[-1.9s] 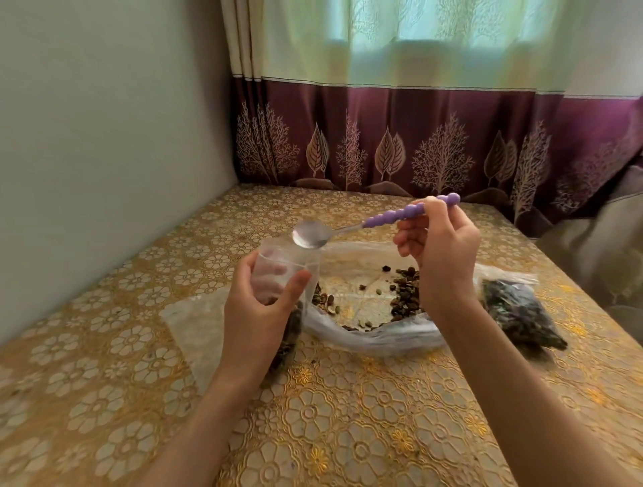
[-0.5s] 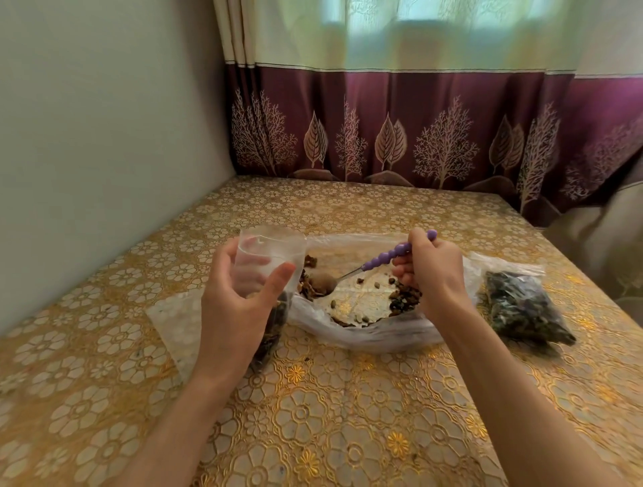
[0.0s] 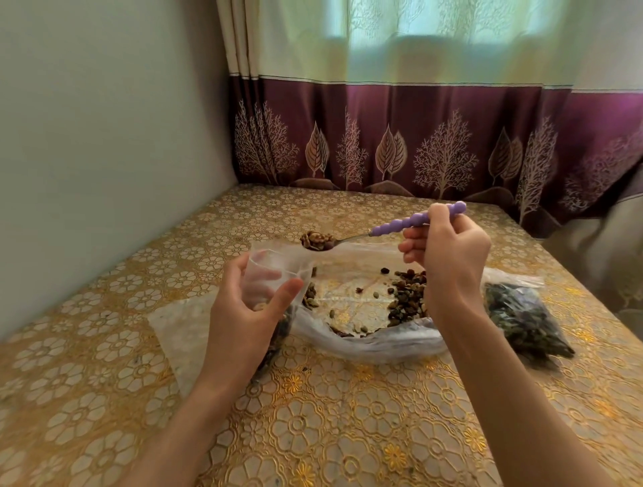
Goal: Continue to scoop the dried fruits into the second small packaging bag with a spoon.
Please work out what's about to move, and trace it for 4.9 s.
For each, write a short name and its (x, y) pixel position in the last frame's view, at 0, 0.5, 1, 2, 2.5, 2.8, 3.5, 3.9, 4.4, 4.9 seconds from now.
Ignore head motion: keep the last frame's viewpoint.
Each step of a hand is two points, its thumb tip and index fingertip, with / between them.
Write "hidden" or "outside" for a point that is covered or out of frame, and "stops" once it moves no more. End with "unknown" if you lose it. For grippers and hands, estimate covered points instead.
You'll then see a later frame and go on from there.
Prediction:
metal spoon with purple handle: (382, 230) (330, 239) (377, 264) (364, 264) (347, 227) (328, 239) (384, 252) (410, 279) (359, 288) (379, 274)
small clear zip bag of dried fruit: (273, 311) (268, 311) (261, 308) (262, 309) (269, 307) (264, 309) (259, 306) (268, 310) stops
left hand: (301, 282)/(263, 247) (295, 281)/(253, 244) (281, 270)/(245, 241) (288, 278)/(248, 240) (299, 280)/(249, 241) (293, 280)/(252, 244) (282, 271)/(239, 235) (288, 274)/(243, 234) (291, 275)/(247, 235) (298, 279)/(255, 240)
right hand: (431, 211)/(413, 219) (377, 214)/(358, 221) (413, 233)/(402, 242) (402, 250)/(381, 259) (396, 208)/(380, 217) (372, 217)/(358, 222) (419, 227)/(408, 235) (436, 233)/(423, 252) (386, 256)/(374, 274) (416, 250)/(399, 263)

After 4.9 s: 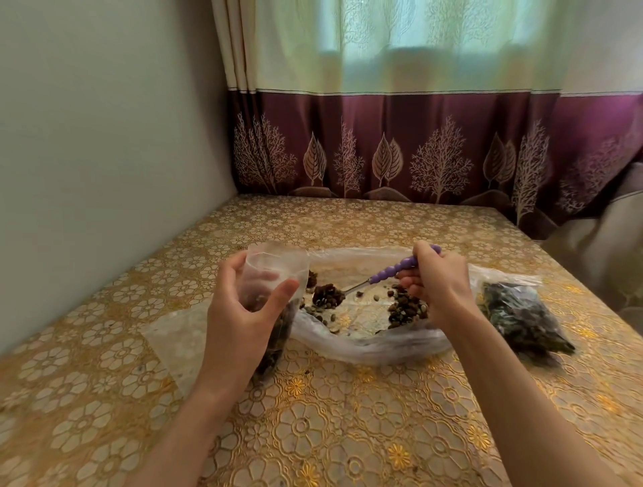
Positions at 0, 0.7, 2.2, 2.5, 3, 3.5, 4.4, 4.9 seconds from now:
metal spoon with purple handle: (378, 277) (357, 231) (362, 285) (345, 291) (371, 278) (392, 229) (394, 249) (447, 326)
small clear zip bag of dried fruit: (273, 312) (272, 314) (260, 311) (261, 312) (267, 298) (298, 319) stops
left hand: (298, 282)/(255, 245) (301, 287)/(250, 245) (276, 291)/(260, 253) (293, 312)/(270, 258) (284, 315)/(265, 252) (323, 324)/(305, 271) (324, 320)/(299, 268) (324, 318)/(298, 267)
right hand: (414, 252)/(398, 266) (402, 207)/(385, 219) (389, 251)/(378, 264) (372, 271)/(358, 284) (407, 255)/(390, 269) (437, 213)/(421, 222) (435, 226)/(421, 240) (498, 305)/(478, 324)

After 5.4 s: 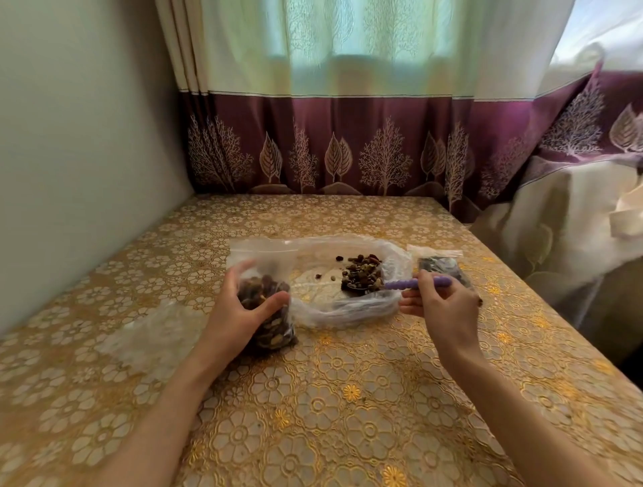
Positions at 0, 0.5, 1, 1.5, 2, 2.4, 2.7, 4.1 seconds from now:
metal spoon with purple handle: (394, 285) (394, 280) (343, 233) (335, 233) (400, 284) (406, 294) (407, 292) (324, 241)
left hand: (288, 295)/(263, 256) (293, 305)/(269, 258) (292, 301)/(269, 259) (293, 300)/(268, 259) (291, 301)/(268, 262) stops
right hand: (423, 268)/(404, 284) (422, 267)/(405, 277) (383, 216)/(364, 231) (373, 218)/(357, 223) (438, 258)/(420, 279) (442, 270)/(419, 296) (429, 280)/(415, 287) (357, 230)/(344, 230)

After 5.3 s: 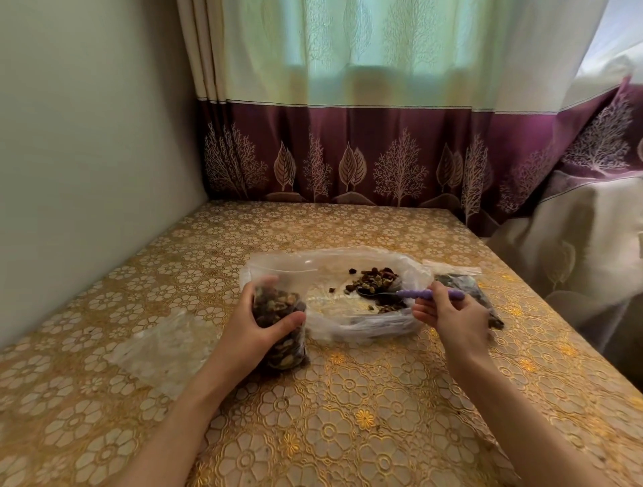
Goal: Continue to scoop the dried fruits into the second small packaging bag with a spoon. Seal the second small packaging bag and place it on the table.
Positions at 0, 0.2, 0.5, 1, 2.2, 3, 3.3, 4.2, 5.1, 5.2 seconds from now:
metal spoon with purple handle: (409, 294) (409, 293) (410, 289) (368, 247) (413, 293) (407, 285) (390, 250) (391, 273) (355, 282) (355, 282)
small clear zip bag of dried fruit: (279, 314) (279, 315) (280, 316) (278, 316) (277, 317) (279, 316) (279, 316) (293, 320) (332, 338) (331, 327)
left hand: (303, 320)/(283, 278) (303, 320)/(284, 277) (305, 322)/(283, 276) (304, 320)/(283, 278) (308, 315)/(283, 280) (301, 314)/(285, 281) (301, 315)/(284, 279) (317, 323)/(299, 290) (345, 350)/(342, 305) (342, 339)/(342, 297)
right hand: (437, 280)/(421, 292) (431, 284)/(416, 291) (434, 279)/(420, 288) (412, 230)/(393, 245) (446, 275)/(429, 290) (430, 278)/(416, 283) (429, 241)/(412, 250) (420, 261)/(406, 268) (333, 349)/(334, 302) (334, 340)/(337, 296)

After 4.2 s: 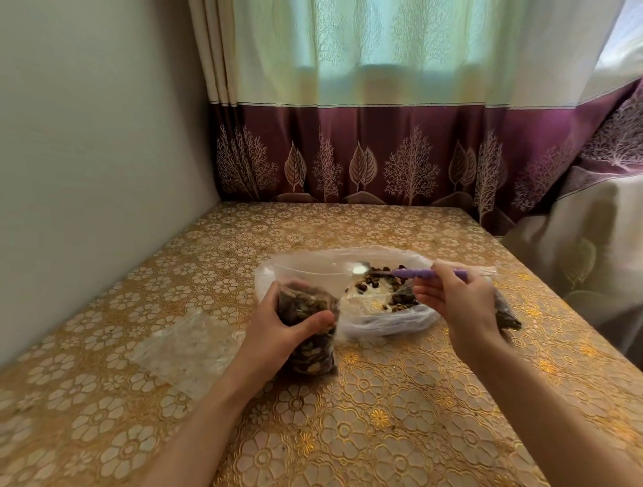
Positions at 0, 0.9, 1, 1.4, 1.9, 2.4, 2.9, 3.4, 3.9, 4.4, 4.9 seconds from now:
metal spoon with purple handle: (405, 273) (368, 282) stops
small clear zip bag of dried fruit: (307, 319) (342, 337) (341, 326) (360, 338) (361, 333) (361, 334) (362, 335) (362, 336) (362, 337) stops
left hand: (331, 323)/(313, 290) (360, 350)/(356, 305) (357, 339)/(356, 297) (354, 314)/(359, 292) (345, 284)/(362, 282) (334, 280)/(346, 280) (344, 285)/(350, 279) (351, 290)/(351, 293) (349, 293)/(355, 292) (356, 295)/(363, 292) (365, 298)/(368, 296)
right hand: (435, 261)/(420, 267) (347, 349)/(348, 302) (348, 340)/(351, 296) (386, 292)/(369, 283) (398, 282)/(384, 278) (402, 285)/(386, 288) (396, 285)/(386, 289) (387, 288)/(376, 288) (383, 293)/(375, 294) (378, 297)/(366, 293) (364, 300)/(365, 297)

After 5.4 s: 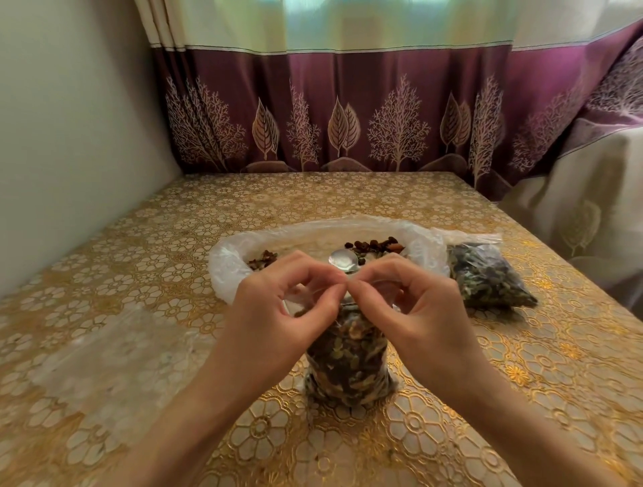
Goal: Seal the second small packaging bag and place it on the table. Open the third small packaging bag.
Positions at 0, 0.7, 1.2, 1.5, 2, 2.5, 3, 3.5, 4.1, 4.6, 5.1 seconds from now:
small clear zip bag of dried fruit: (348, 338) (343, 329) (342, 323) (327, 279) (465, 274) (506, 307) stops
empty small clear zip bag: (119, 369) (119, 369) (119, 369) (119, 369) (119, 369) (119, 369) (149, 370) (182, 242) (223, 260) (190, 319) (201, 310)
left hand: (350, 289)/(358, 279) (304, 277)/(303, 276) (341, 336)/(339, 291) (316, 286)/(316, 268) (307, 313)/(315, 264) (295, 284)/(305, 250) (133, 346)/(114, 324) (201, 252)/(185, 227) (262, 319)/(258, 316) (262, 316)/(256, 339) (265, 308)/(266, 326)
right hand: (343, 288)/(336, 284) (388, 268)/(371, 267) (388, 265)/(386, 249) (311, 331)/(345, 245) (464, 298)/(496, 233) (423, 308)/(438, 256) (209, 381)/(200, 333) (253, 309)/(233, 310) (254, 310)/(247, 310) (256, 322)/(243, 331) (257, 320)/(242, 337)

